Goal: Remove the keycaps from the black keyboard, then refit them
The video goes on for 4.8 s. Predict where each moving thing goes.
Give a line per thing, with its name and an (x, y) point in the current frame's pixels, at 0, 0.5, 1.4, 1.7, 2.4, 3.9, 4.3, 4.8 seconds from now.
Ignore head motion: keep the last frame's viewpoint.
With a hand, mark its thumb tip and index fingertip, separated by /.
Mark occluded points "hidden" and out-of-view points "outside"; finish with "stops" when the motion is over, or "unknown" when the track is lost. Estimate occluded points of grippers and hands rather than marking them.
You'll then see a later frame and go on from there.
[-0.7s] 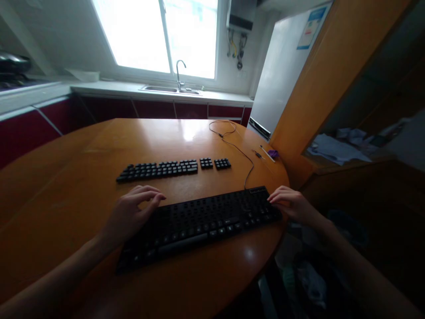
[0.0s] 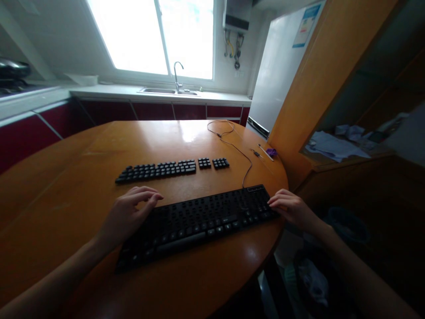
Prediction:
wide black Caps Lock keycap: (119, 181) (119, 181) (119, 181) (119, 181) (119, 181) hidden (119, 189) (115, 194)
left hand: (160, 198)/(161, 200) (162, 199)/(162, 202) (163, 199)/(163, 202) (164, 200)/(163, 202) (157, 196)/(159, 199) (121, 185)/(126, 184) (119, 191)/(123, 191) (117, 197)/(118, 198)
right hand: (272, 209)/(270, 212) (273, 208)/(271, 214) (272, 207)/(271, 209) (273, 210)/(273, 214) (278, 204)/(271, 202) (147, 185)/(145, 184) (129, 186)/(132, 189) (124, 184)/(126, 189)

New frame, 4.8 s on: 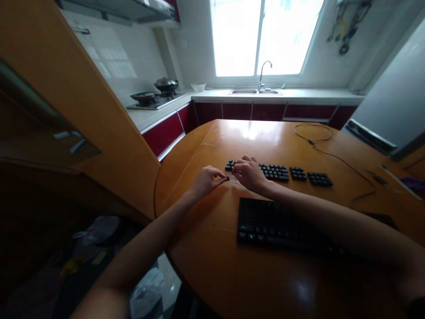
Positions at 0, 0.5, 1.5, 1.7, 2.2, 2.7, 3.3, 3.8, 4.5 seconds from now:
wide black Caps Lock keycap: (227, 178) (247, 219) stops
small black keycap: (233, 173) (264, 214) (254, 220) (254, 220) hidden hidden hidden hidden hidden
small black keycap: hidden hidden hidden hidden hidden hidden (235, 177) (252, 199) (262, 222)
small black keycap: hidden hidden hidden hidden hidden hidden (239, 176) (256, 186) (267, 222)
left hand: (229, 181)/(228, 181) (248, 223)/(249, 224) (247, 222)/(246, 227) (245, 216)/(245, 220) (236, 167)/(236, 168) (235, 172)/(237, 173) (235, 178)/(235, 179) (253, 200)/(254, 200) (263, 225)/(261, 227)
right hand: (235, 172)/(234, 176) (265, 215)/(264, 218) (255, 221)/(254, 226) (254, 223)/(254, 228) (253, 227)/(255, 230) (249, 178)/(245, 178) (240, 174)/(240, 177) (258, 187)/(256, 189) (270, 223)/(267, 228)

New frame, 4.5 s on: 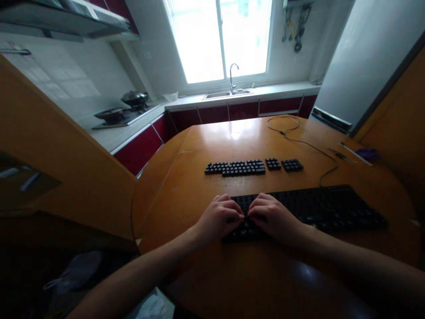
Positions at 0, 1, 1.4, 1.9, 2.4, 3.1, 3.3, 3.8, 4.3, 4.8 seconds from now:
small black keycap: hidden hidden hidden (225, 177) (247, 202) (256, 216) (255, 216) (257, 217) stops
small black keycap: hidden hidden hidden (228, 175) (251, 182) (262, 213) (262, 215) stops
left hand: (245, 221)/(243, 224) (224, 169)/(227, 168) (221, 172)/(223, 170) (224, 176)/(226, 178) (246, 198)/(246, 199) (257, 218)/(256, 220) (258, 218)/(256, 221) (258, 224)/(257, 223) stops
right hand: (250, 217)/(249, 223) (243, 183)/(241, 186) (242, 168)/(238, 169) (229, 176)/(229, 178) (249, 183)/(249, 185) (264, 215)/(264, 218) (264, 215)/(264, 218) (264, 218)/(264, 222) stops

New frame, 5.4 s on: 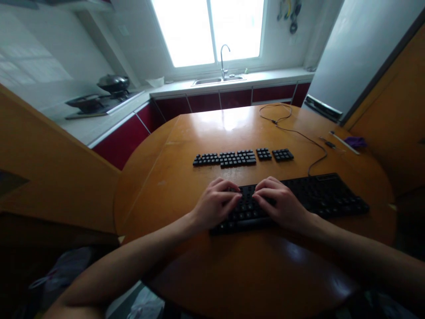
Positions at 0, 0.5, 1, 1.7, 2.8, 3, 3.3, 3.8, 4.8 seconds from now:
small black keycap: hidden (222, 166) (223, 166) (232, 178) (257, 206) (258, 208) (257, 208) hidden hidden
small black keycap: hidden (226, 166) (227, 165) (237, 171) (264, 205) (263, 207) (263, 208) hidden hidden
small black keycap: hidden hidden hidden hidden (233, 163) (233, 163) (233, 163) (233, 163) (246, 175)
small black keycap: hidden hidden hidden hidden (237, 163) (237, 163) (237, 163) (237, 163) (254, 170)
left hand: (239, 197)/(241, 200) (216, 165)/(217, 163) (221, 166)/(223, 166) (233, 179)/(233, 179) (259, 207)/(257, 211) (259, 210)/(256, 214) (259, 212)/(256, 217) (230, 161)/(231, 160) (246, 176)/(246, 177)
right hand: (257, 197)/(257, 204) (260, 185)/(257, 188) (231, 165)/(229, 167) (237, 172)/(238, 175) (264, 205)/(264, 210) (264, 207)/(266, 211) (266, 210)/(267, 213) (247, 167)/(244, 168) (254, 172)/(253, 174)

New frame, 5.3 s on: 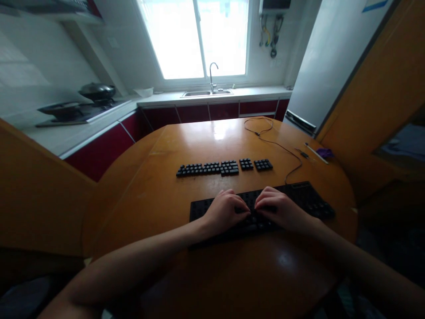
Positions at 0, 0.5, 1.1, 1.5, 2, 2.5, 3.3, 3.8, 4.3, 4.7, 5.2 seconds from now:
small black keycap: (223, 175) (223, 175) (223, 175) (222, 175) (221, 176) (231, 181) (263, 211) (264, 214) (263, 215) hidden hidden
small black keycap: (227, 175) (227, 175) (227, 175) (226, 174) (226, 174) (237, 181) (268, 209) (268, 212) (268, 214) hidden hidden
left hand: (249, 214)/(250, 216) (251, 216)/(249, 220) (251, 220)/(247, 224) (228, 177)/(230, 175) (222, 176)/(224, 176) (231, 181)/(232, 184) (260, 212)/(260, 216) (263, 214)/(259, 217) (264, 215)/(259, 220) (223, 185)/(223, 191) (207, 181)/(208, 186)
right hand: (258, 211)/(257, 214) (256, 212)/(255, 217) (257, 216)/(260, 222) (246, 185)/(242, 184) (229, 177)/(228, 178) (238, 182)/(238, 185) (268, 210)/(267, 212) (268, 211)/(268, 215) (269, 215)/(269, 218) (247, 177)/(242, 175) (236, 176)/(235, 178)

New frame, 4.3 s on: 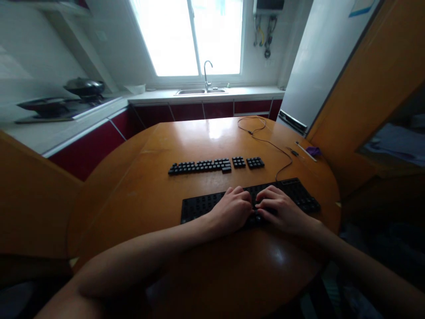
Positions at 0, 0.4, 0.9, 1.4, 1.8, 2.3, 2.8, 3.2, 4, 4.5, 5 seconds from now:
wide black Enter keycap: (226, 171) (226, 171) (226, 175) (246, 186) (266, 202) (266, 204) (264, 204) (264, 204) hidden hidden hidden
left hand: (254, 211)/(250, 216) (214, 183)/(214, 189) (199, 178)/(200, 184) (200, 180)/(201, 184) (203, 180)/(203, 185) (202, 181)/(203, 185) (202, 180)/(203, 184) stops
right hand: (259, 211)/(259, 214) (239, 175)/(234, 173) (228, 174)/(227, 176) (251, 186)/(249, 188) (271, 203)/(268, 205) (270, 208)/(267, 210) (269, 181)/(266, 190) (257, 164)/(253, 175) (266, 203)/(271, 200) (262, 193)/(267, 192) (264, 197)/(271, 195)

